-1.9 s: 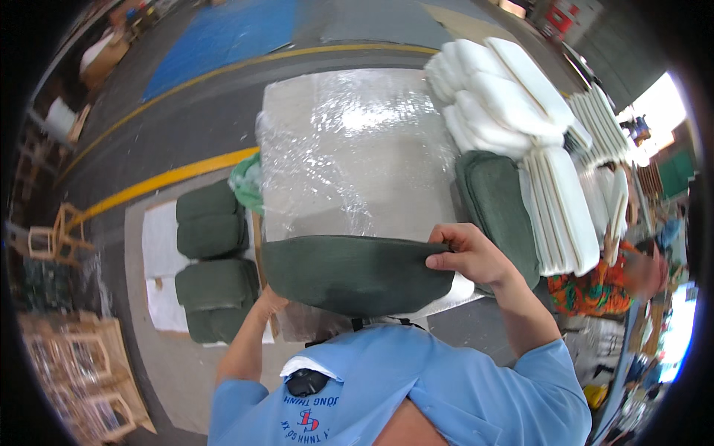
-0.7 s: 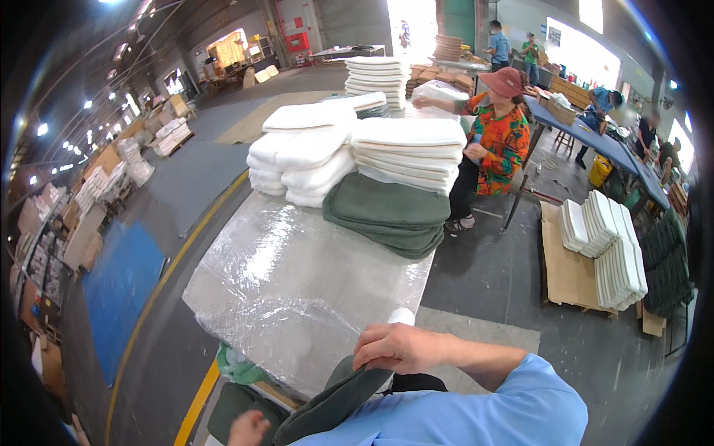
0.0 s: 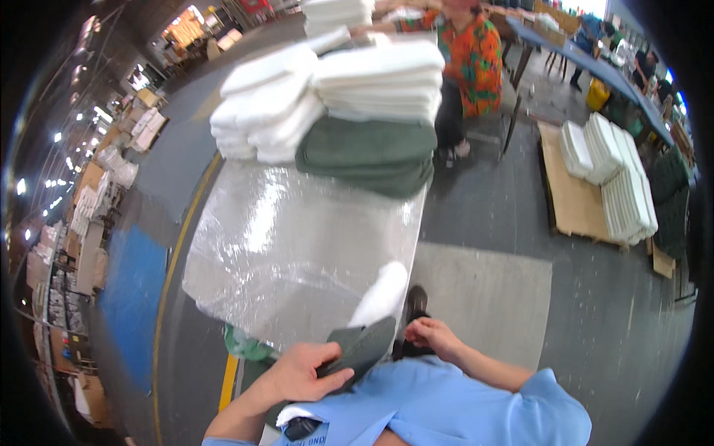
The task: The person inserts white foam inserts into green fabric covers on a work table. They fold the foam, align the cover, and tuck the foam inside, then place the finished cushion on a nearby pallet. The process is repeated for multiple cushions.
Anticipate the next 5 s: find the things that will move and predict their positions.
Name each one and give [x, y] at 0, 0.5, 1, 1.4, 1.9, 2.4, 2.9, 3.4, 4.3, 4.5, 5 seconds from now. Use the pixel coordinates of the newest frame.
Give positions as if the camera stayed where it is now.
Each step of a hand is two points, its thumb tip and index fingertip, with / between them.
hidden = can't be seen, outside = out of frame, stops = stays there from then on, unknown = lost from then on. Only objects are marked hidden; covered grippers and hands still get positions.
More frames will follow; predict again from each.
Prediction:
green fabric cushion cover: [359, 348] [361, 368] [371, 378] [378, 387] [362, 387] [355, 368] [346, 368] [340, 371] [334, 371] [340, 365] [346, 346]
white foam insert: [380, 294] [379, 305] [382, 311] [383, 311] [388, 296] [385, 298] [391, 291] [389, 298] [388, 292] [393, 286] [395, 278]
left hand: [351, 375]/[327, 368] [349, 410]/[329, 396] [357, 438]/[353, 420] [360, 439]/[360, 425] [349, 341]/[364, 319] [327, 333]/[344, 328] [366, 313]/[369, 321] [375, 351]/[371, 347] [377, 347]/[371, 343] [395, 337]/[387, 332] [390, 313]/[381, 307]
right hand: [413, 322]/[406, 330] [392, 332]/[374, 355] [390, 329]/[390, 342] [378, 367]/[378, 363] [374, 355]/[378, 345] [384, 350]/[376, 343] [386, 340]/[377, 331] [392, 362]/[384, 360] [387, 348]/[396, 343] [387, 342]/[389, 343] [390, 321]/[398, 317]

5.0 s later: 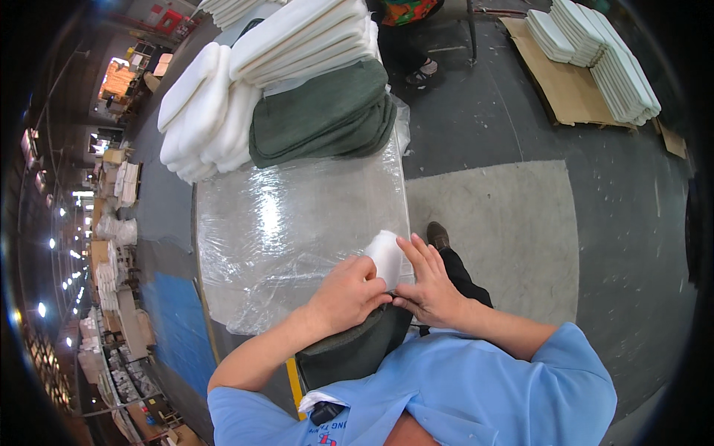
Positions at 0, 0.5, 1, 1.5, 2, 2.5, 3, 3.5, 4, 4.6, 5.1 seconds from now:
green fabric cushion cover: [355, 346] [357, 311] [370, 286] [401, 289] [431, 274] [445, 266] [407, 313] [351, 332] [315, 259] [396, 303] [395, 312]
white foam insert: [384, 255] [380, 235] [392, 233] hidden hidden hidden [408, 230] [323, 228] [223, 227] [401, 238] [395, 251]
left hand: [389, 299]/[377, 294] [381, 256]/[374, 255] [390, 233]/[384, 248] [421, 226]/[416, 241] [438, 221]/[432, 227] [425, 217]/[425, 217] [359, 354]/[362, 353] [323, 363]/[332, 347] [270, 253]/[278, 246] [366, 275]/[362, 276] [395, 277]/[387, 278]
right hand: [395, 303]/[403, 294] [389, 269]/[393, 264] [395, 233]/[396, 245] [425, 232]/[429, 247] [431, 228]/[420, 240] [430, 236]/[424, 248] [423, 216]/[420, 224] [374, 312]/[340, 305] [334, 285]/[329, 241] [445, 272]/[447, 275] [411, 258]/[410, 258]

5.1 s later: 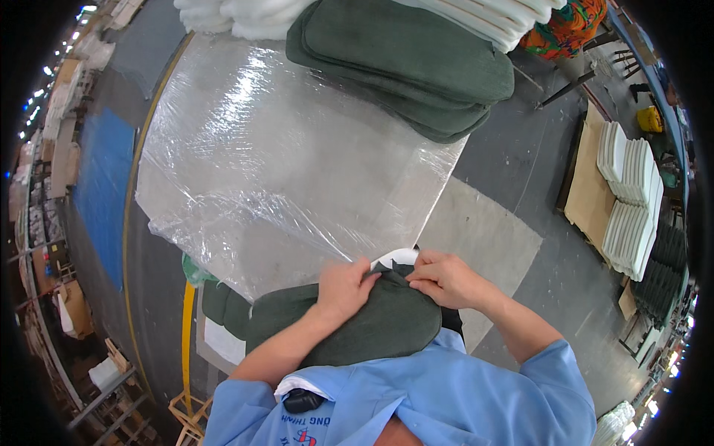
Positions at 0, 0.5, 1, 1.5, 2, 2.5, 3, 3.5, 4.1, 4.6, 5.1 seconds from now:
green fabric cushion cover: [363, 321] [364, 314] [363, 315] [342, 301] [359, 306] [376, 310] [375, 310] [373, 308] [368, 310] [365, 295] [376, 304]
white foam insert: [395, 258] [376, 256] [392, 255] [386, 245] [406, 248] [415, 262] [413, 267] [414, 268] [410, 271] [408, 260] [409, 255]
left hand: [375, 278]/[366, 274] [370, 275]/[362, 274] [365, 271]/[362, 265] [345, 252]/[347, 252] [369, 254]/[370, 254] [390, 254]/[386, 253] [400, 253]/[394, 251] [411, 251]/[403, 250] [415, 254]/[406, 254] [409, 247]/[400, 247] [404, 255]/[404, 252]
right hand: [413, 285]/[410, 280] [384, 260]/[389, 256] [394, 239]/[393, 240] [394, 269]/[386, 265] [417, 268]/[401, 265] [413, 274]/[396, 269] [392, 282]/[380, 277] [383, 284]/[373, 279] [365, 289]/[363, 281] [381, 281]/[386, 280] [418, 259]/[417, 257]

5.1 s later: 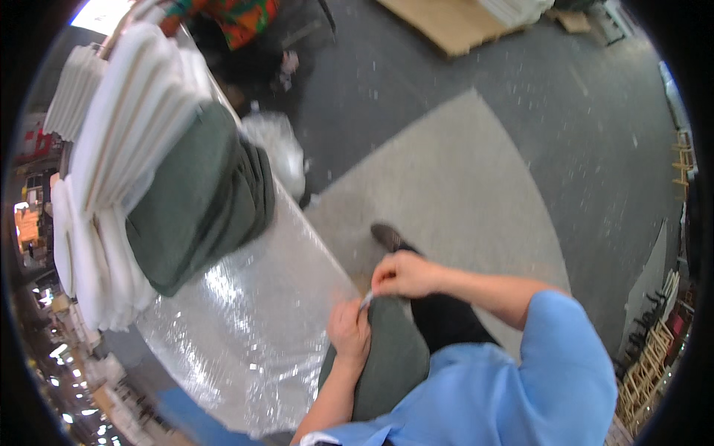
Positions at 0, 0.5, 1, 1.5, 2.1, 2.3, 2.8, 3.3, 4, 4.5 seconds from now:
green fabric cushion cover: [388, 357] [401, 330] [410, 318] [408, 317] [420, 316] [416, 319] [413, 325] [425, 312] [416, 313] [403, 348]
left hand: [365, 304]/[361, 303] [384, 288]/[378, 289] [382, 278]/[375, 281] [379, 276]/[371, 277] [383, 280]/[379, 282] [381, 279]/[374, 280] [396, 282]/[380, 282] [394, 284]/[389, 286] [384, 286]/[378, 288] [374, 292]/[368, 306]
right hand: [376, 293]/[377, 290] [386, 281]/[391, 282] [384, 276]/[389, 279] [382, 276]/[379, 287] [392, 282]/[387, 293] [389, 279]/[386, 291] [403, 269]/[399, 285] [403, 281]/[396, 287] [392, 277]/[391, 289] [391, 280]/[384, 294]

